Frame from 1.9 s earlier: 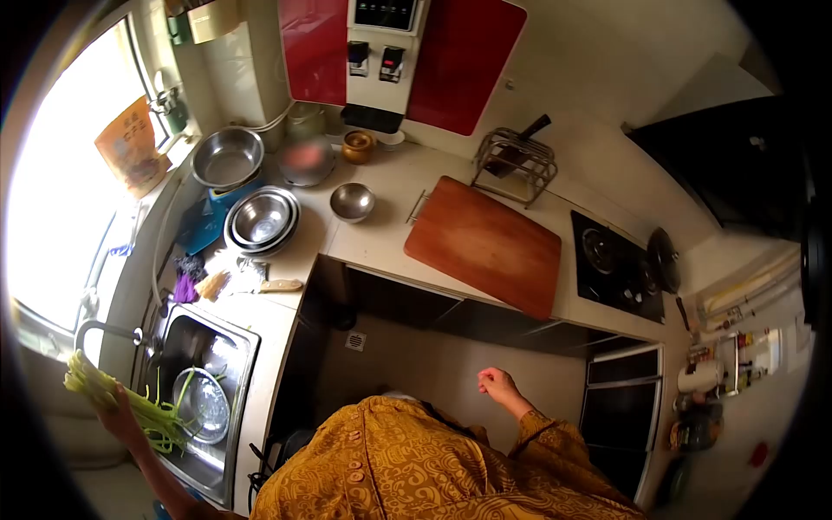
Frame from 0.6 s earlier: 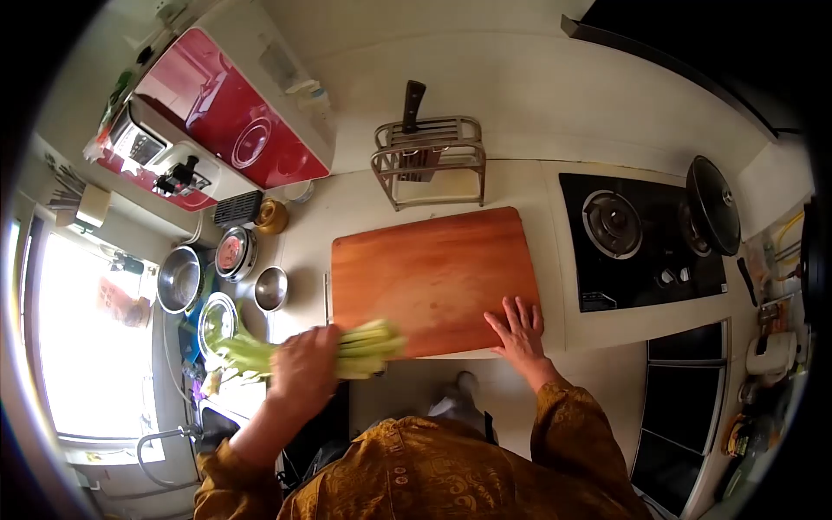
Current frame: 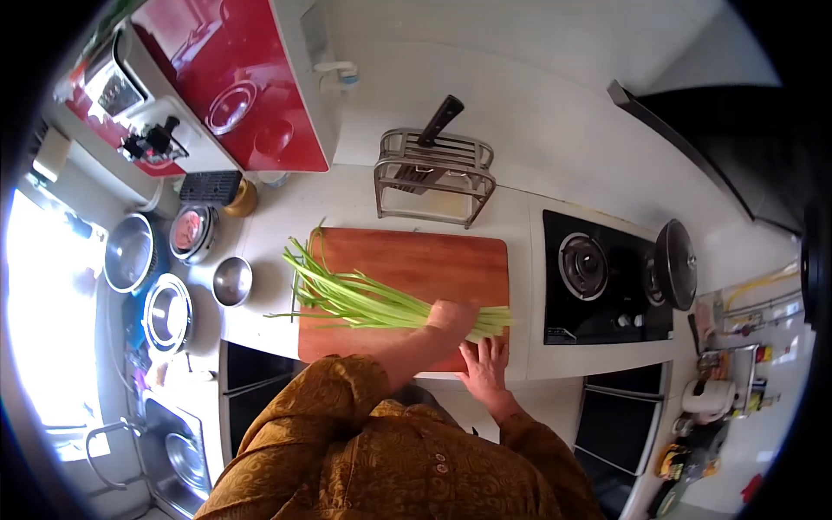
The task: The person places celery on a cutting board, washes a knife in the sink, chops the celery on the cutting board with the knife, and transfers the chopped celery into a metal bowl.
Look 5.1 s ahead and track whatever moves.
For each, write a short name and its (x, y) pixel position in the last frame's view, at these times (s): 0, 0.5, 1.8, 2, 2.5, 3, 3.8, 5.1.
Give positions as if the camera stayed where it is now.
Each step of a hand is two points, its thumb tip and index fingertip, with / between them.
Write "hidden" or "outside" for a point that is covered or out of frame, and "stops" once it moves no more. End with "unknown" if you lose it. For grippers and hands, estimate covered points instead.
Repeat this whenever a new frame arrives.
bunch of green celery: (387, 305) (370, 299) (366, 303) (365, 303) (358, 299) (309, 312) (319, 314) hidden
cleaver with light wooden handle: (182, 376) (182, 376) (182, 376) (182, 376) (182, 376) (182, 376) (166, 405) (164, 503)
left hand: (460, 326)/(464, 312) (436, 300)/(438, 286) (427, 318)/(426, 275) (425, 311)/(422, 278) (428, 313)/(425, 280) (255, 329)/(254, 335) (185, 412)/(184, 413) (178, 514)/(177, 509)
right hand: (459, 376)/(461, 342) (460, 374)/(458, 337) (454, 273)/(462, 247) (459, 162)/(445, 133) (429, 143)/(411, 120) (379, 301)/(365, 297) (394, 350)/(387, 349) (169, 459)/(154, 453)

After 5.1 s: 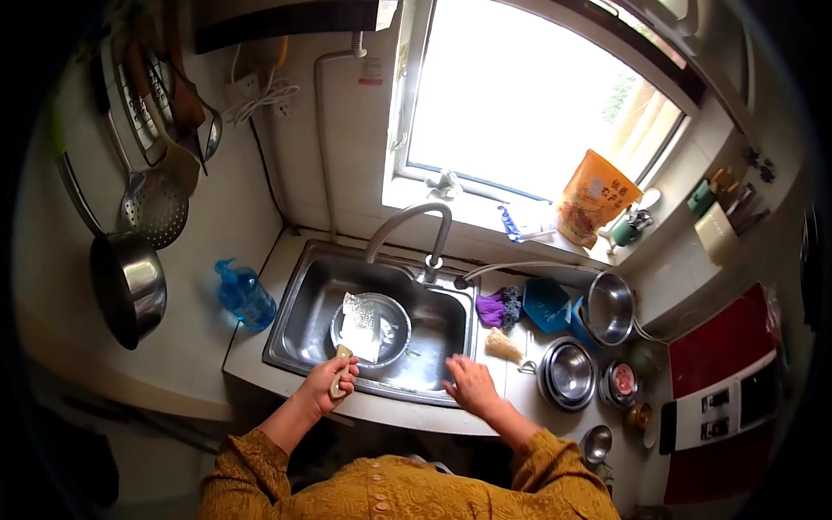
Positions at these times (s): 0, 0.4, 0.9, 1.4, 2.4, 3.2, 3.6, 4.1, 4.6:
cleaver with light wooden handle: (356, 335) (362, 303) (360, 296) (369, 296) (378, 304) (382, 301) (363, 313) (369, 295) (372, 288)
left hand: (345, 361)/(352, 361) (357, 334)/(364, 335) (363, 332)/(365, 330) (366, 337)/(366, 334) (358, 349)/(351, 343) (356, 350)/(352, 335) (342, 353)/(337, 340) (366, 279)/(373, 282) (375, 284)/(372, 289)
right hand: (446, 385)/(451, 362) (421, 297)/(432, 287) (374, 312)/(381, 282) (363, 279)/(367, 259) (356, 334)/(344, 300) (346, 314)/(345, 289) (405, 314)/(415, 306) (428, 291)/(422, 302) (434, 289)/(431, 301)

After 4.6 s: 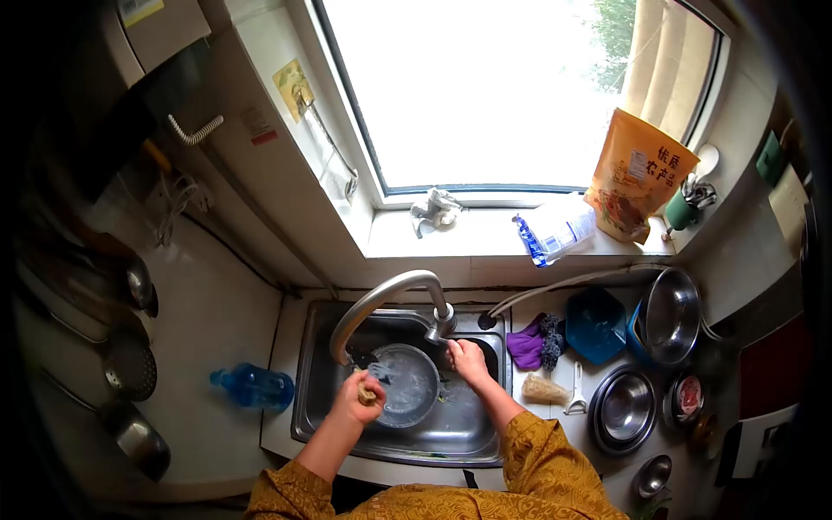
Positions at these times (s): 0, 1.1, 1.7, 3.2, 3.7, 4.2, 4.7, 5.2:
cleaver with light wooden handle: (364, 374) outside hidden hidden hidden hidden hidden hidden
left hand: (367, 368)/(363, 375) outside outside outside outside outside outside outside
right hand: (448, 342)/(448, 356) outside unknown

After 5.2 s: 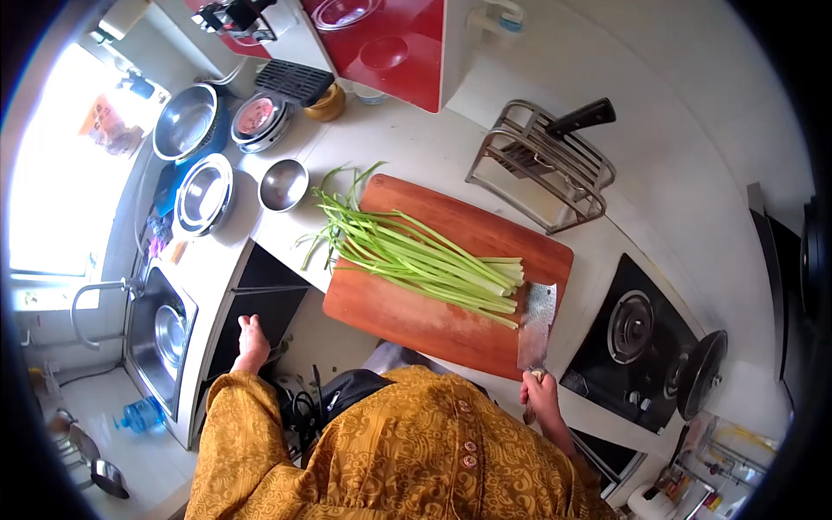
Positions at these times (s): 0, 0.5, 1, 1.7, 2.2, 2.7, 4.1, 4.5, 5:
bunch of green celery: (413, 256) (413, 256) (417, 266) (415, 280) (412, 289) (411, 286) (410, 289) (407, 282) (399, 279)
cleaver with light wooden handle: (536, 333) (536, 331) (546, 297) (529, 302) (525, 286) (517, 281) (507, 273) (500, 270) (501, 286)
left hand: (257, 335)/(257, 322) (440, 300)/(459, 237) (484, 306)/(498, 270) (487, 307)/(492, 277) (489, 306)/(493, 281) (488, 305)/(491, 282) (483, 310)/(486, 277) (486, 308)/(495, 273) (464, 318)/(468, 257)
right hand: (526, 373)/(525, 387) (517, 369)/(511, 388) (534, 341)/(532, 349) (522, 361)/(526, 353) (527, 338)/(531, 345) (515, 326)/(519, 335) (505, 324)/(508, 340) (496, 315)/(500, 329) (499, 345)/(504, 360)

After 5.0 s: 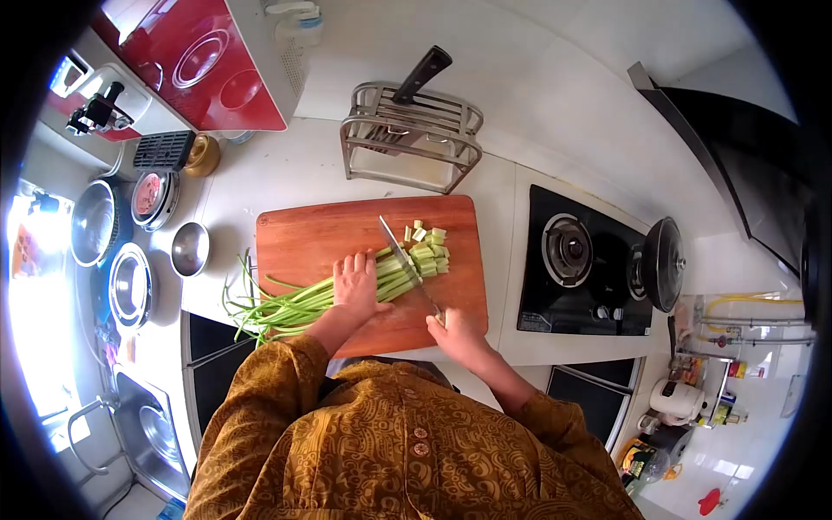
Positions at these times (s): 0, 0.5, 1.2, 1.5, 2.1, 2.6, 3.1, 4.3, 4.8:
bunch of green celery: (325, 294) (324, 301) (326, 300) (318, 301) (315, 311) (311, 304) (316, 298) (304, 303) (295, 305)
cleaver with light wooden handle: (407, 263) (401, 260) (388, 244) (397, 262) (382, 270) (377, 254) (383, 266) (372, 258) (351, 272)
left hand: (389, 306)/(369, 249) (387, 303)/(376, 270) (386, 304)/(377, 272) (385, 310)/(358, 252) (369, 307)/(359, 281) (369, 305)/(362, 277) (375, 312)/(348, 255) (366, 311)/(342, 260) (342, 309)/(329, 279)
right hand: (428, 318)/(440, 330) (416, 307)/(431, 321) (402, 291)/(413, 299) (414, 315)/(429, 328) (403, 318)/(417, 327) (390, 304)/(401, 313) (408, 320)/(417, 326) (388, 307)/(399, 319) (374, 320)/(386, 333)

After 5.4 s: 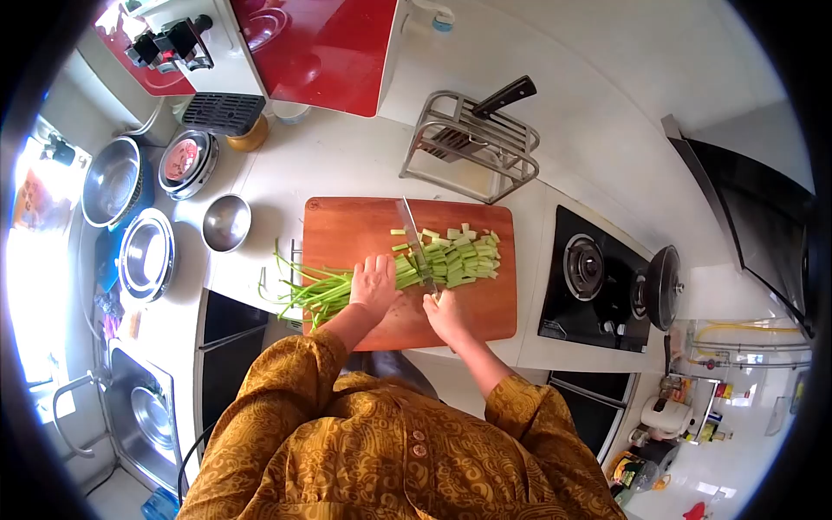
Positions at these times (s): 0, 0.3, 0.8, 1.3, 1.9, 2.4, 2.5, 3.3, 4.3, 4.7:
bunch of green celery: (345, 286) (339, 289) (338, 292) (336, 288) (333, 295) (328, 294) (327, 296) (331, 288) (325, 281) (316, 295)
cleaver with light wooden handle: (417, 247) (408, 269) (395, 258) (404, 263) (391, 258) (384, 280) (384, 283) (377, 261) (367, 254) (363, 282)
left hand: (399, 296)/(389, 259) (395, 303)/(377, 256) (387, 299)/(381, 271) (388, 295)/(374, 258) (374, 291)/(371, 270) (366, 308)/(352, 275) (366, 305)/(354, 279) (371, 301)/(353, 261) (361, 291)/(348, 263) (340, 293)/(335, 283)
right hand: (425, 296)/(434, 308) (429, 322)/(442, 336) (405, 302)/(415, 313) (424, 316)/(436, 332) (401, 302)/(410, 313) (410, 330)/(423, 342) (410, 331)/(424, 343) (402, 312)/(415, 319) (384, 302)/(395, 308) (390, 326)/(404, 331)

